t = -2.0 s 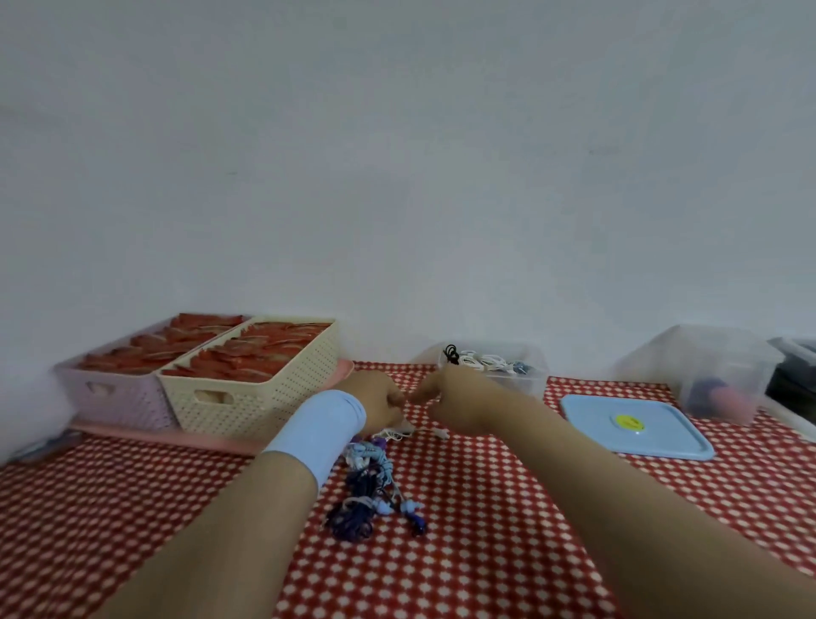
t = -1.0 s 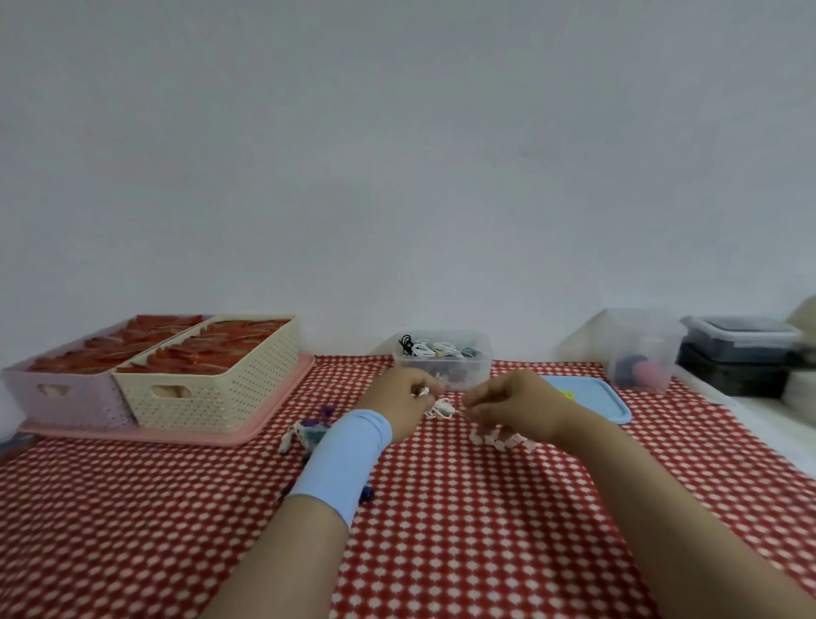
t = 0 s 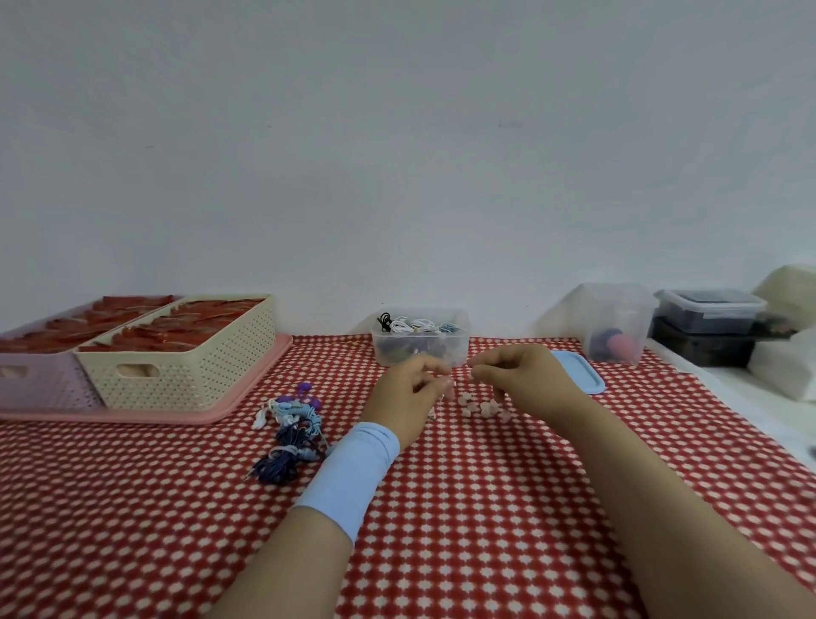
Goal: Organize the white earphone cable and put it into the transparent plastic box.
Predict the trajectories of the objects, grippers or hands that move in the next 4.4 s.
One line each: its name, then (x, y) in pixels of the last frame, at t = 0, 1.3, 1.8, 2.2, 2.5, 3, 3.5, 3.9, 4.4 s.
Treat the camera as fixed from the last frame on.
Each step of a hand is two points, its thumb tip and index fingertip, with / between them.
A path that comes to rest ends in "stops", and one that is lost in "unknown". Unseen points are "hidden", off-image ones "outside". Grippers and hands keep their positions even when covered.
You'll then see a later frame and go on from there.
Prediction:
white earphones: (433, 408) (440, 417) (443, 421) (442, 421) (442, 422) (440, 424) (436, 410) (445, 410) (403, 403)
left hand: (448, 375)/(455, 373) (446, 378)/(457, 375) (447, 385)/(446, 373) (445, 382)/(446, 374) (445, 382)/(448, 372) (447, 387)/(450, 378) (427, 365)/(432, 339) (434, 390)/(435, 369) (382, 398)/(379, 396)
right hand: (472, 369)/(470, 367) (453, 371)/(436, 372) (450, 376)/(441, 370) (449, 377)/(443, 373) (458, 370)/(440, 374) (453, 382)/(441, 384) (471, 380)/(456, 379) (470, 391)/(457, 388) (458, 375)/(444, 377)

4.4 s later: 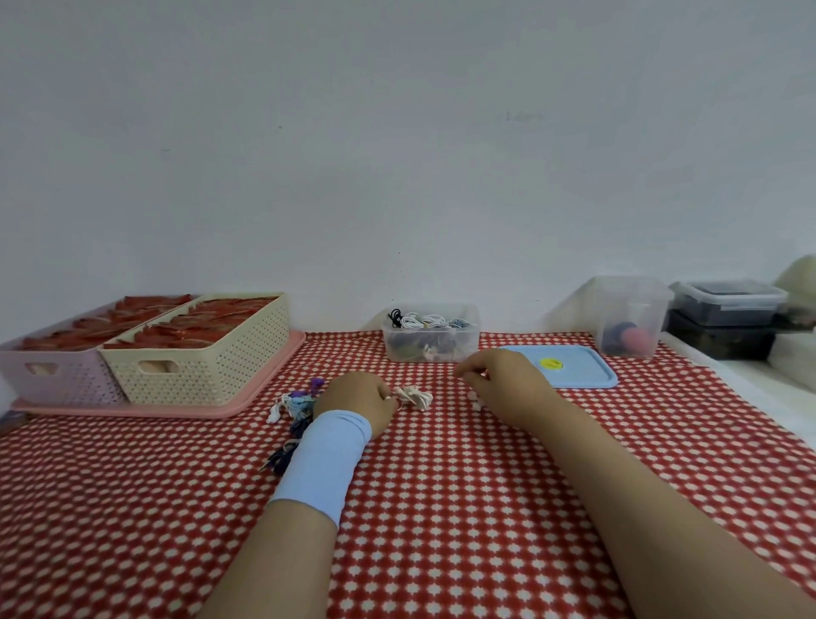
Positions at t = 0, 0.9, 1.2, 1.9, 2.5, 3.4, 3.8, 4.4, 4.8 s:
white earphones: (413, 397) (420, 420) (426, 414) (439, 395) (441, 397) (438, 396) (440, 405) (430, 412) (432, 415)
left hand: (393, 392)/(390, 391) (430, 404)/(430, 404) (427, 408)/(435, 405) (448, 379)/(444, 363) (445, 374)/(448, 365) (442, 380)/(443, 368) (447, 390)/(447, 378) (443, 377)/(444, 367) (444, 383)/(445, 372)
right hand: (468, 370)/(454, 371) (449, 386)/(442, 383) (448, 386)/(441, 382) (456, 363)/(443, 360) (454, 371)/(440, 367) (454, 367)/(440, 365) (449, 382)/(444, 375) stops

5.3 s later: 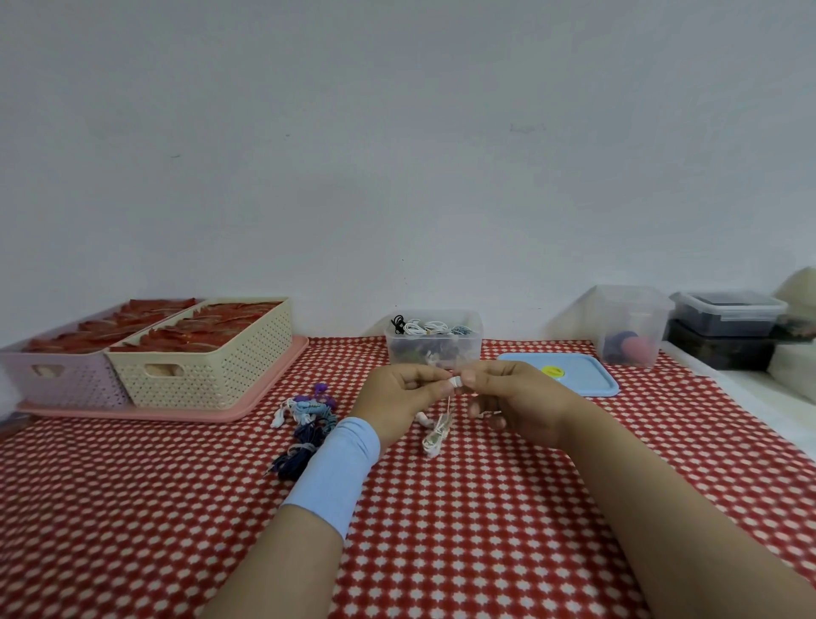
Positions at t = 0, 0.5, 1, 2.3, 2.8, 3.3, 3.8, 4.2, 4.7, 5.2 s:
white earphones: (436, 431) (437, 438) (437, 439) (437, 437) (429, 437) (416, 434) (422, 390) (442, 309) (434, 320) (431, 325)
left hand: (450, 386)/(452, 375) (451, 392)/(453, 381) (447, 390)/(449, 381) (440, 389)/(446, 378) (442, 391)/(444, 378) (430, 436)/(423, 417) (423, 388)/(431, 373) (429, 303)/(436, 295) (429, 314)/(432, 312) (431, 304)/(434, 304)
right hand: (459, 378)/(444, 379) (456, 390)/(450, 391) (455, 380)/(445, 384) (455, 378)/(441, 380) (447, 378)/(442, 387) (459, 397)/(453, 403) (440, 402)/(435, 396) (459, 301)/(454, 300) (449, 317)/(451, 317) (461, 303)/(460, 315)

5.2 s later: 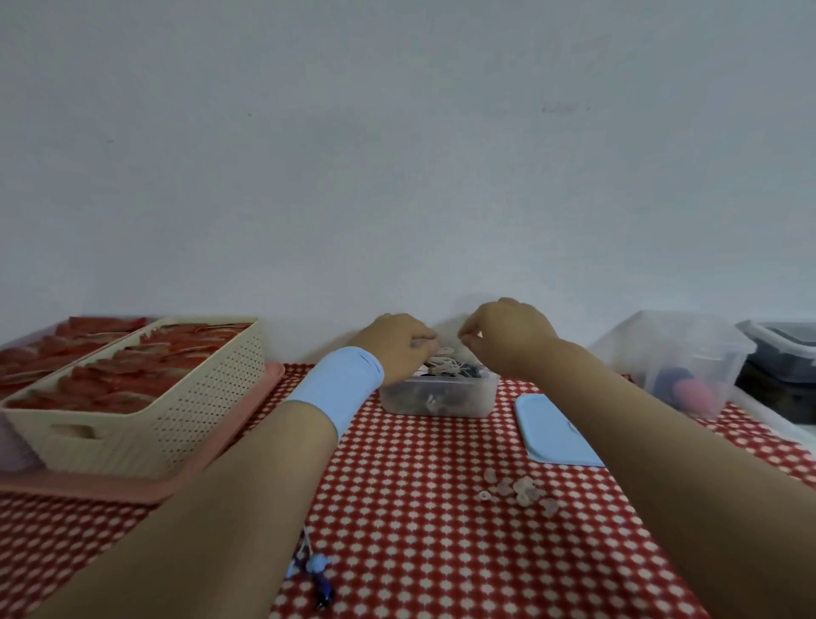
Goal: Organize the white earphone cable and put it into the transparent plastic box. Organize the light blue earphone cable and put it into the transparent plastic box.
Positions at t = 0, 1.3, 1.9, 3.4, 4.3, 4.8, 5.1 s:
light blue earphones: (309, 559) (295, 437) (429, 483) (440, 517) (450, 537) (463, 541) (472, 548)
left hand: (434, 337)/(437, 333) (282, 400)/(292, 415) (405, 466)/(404, 487) (461, 442)/(475, 452) (468, 464)/(484, 465) (472, 464)/(480, 463) (478, 484)/(474, 469)
right hand: (472, 334)/(470, 347) (307, 427)/(307, 440) (449, 488)/(442, 481) (481, 455)/(465, 455) (488, 465)/(467, 457) (489, 459)/(473, 451) (486, 476)/(478, 460)

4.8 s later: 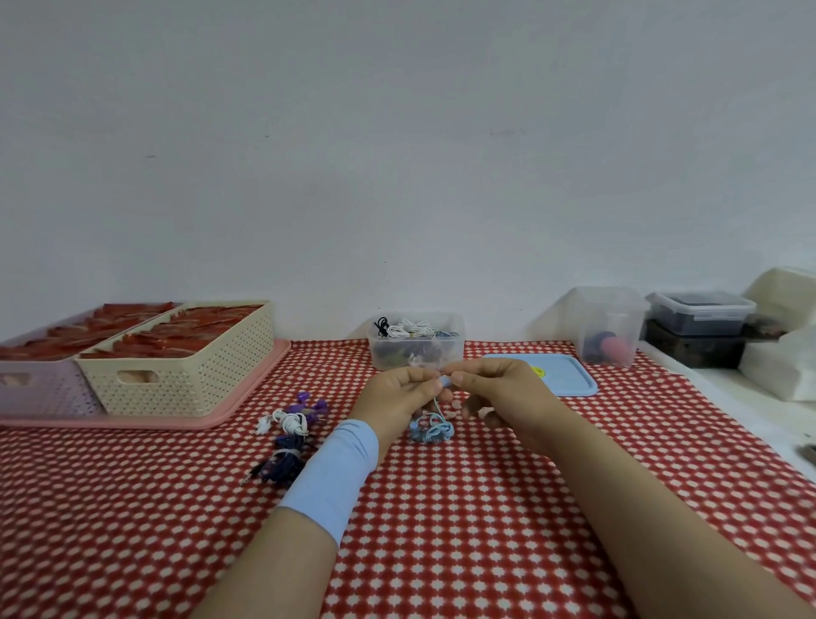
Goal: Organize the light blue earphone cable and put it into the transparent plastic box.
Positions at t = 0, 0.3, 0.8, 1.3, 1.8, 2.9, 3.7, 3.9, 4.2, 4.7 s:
left hand: (440, 380)/(446, 379) (444, 393)/(441, 385) (441, 390)/(442, 377) (451, 398)/(453, 388) (445, 394)/(447, 384) (445, 396)/(443, 382) (392, 402)/(392, 399) (388, 389)/(395, 384) (408, 412)/(418, 408) (409, 379)/(414, 391)
right hand: (451, 374)/(440, 370) (449, 384)/(444, 377) (457, 375)/(441, 374) (453, 393)/(440, 391) (448, 388)/(440, 391) (447, 386)/(443, 386) (448, 394)/(442, 394) (450, 377)/(439, 377) (438, 386)/(433, 383) (433, 380)/(432, 374)

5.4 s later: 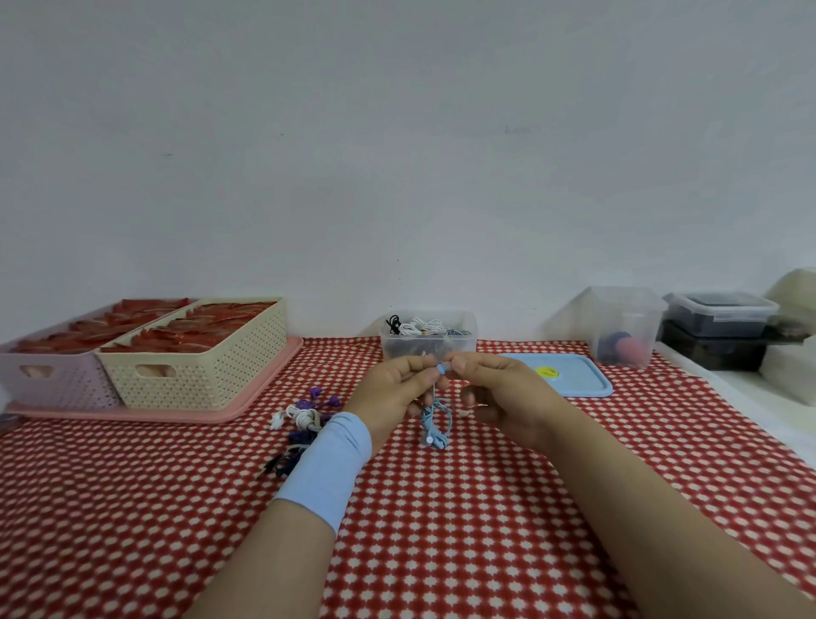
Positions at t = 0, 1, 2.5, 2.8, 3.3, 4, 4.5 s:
light blue earphones: (435, 425) (435, 426) (439, 427) (440, 427) (437, 427) (435, 389) (441, 301)
left hand: (435, 371)/(446, 366) (440, 379)/(443, 374) (443, 387)/(452, 384) (442, 387)/(450, 383) (426, 392)/(436, 384) (429, 374)/(435, 360) (431, 299)/(434, 287)
right hand: (451, 365)/(438, 363) (451, 371)/(442, 367) (452, 382)/(437, 381) (451, 381)/(437, 380) (456, 388)/(454, 389) (436, 382)/(431, 380) (445, 300)/(443, 297)

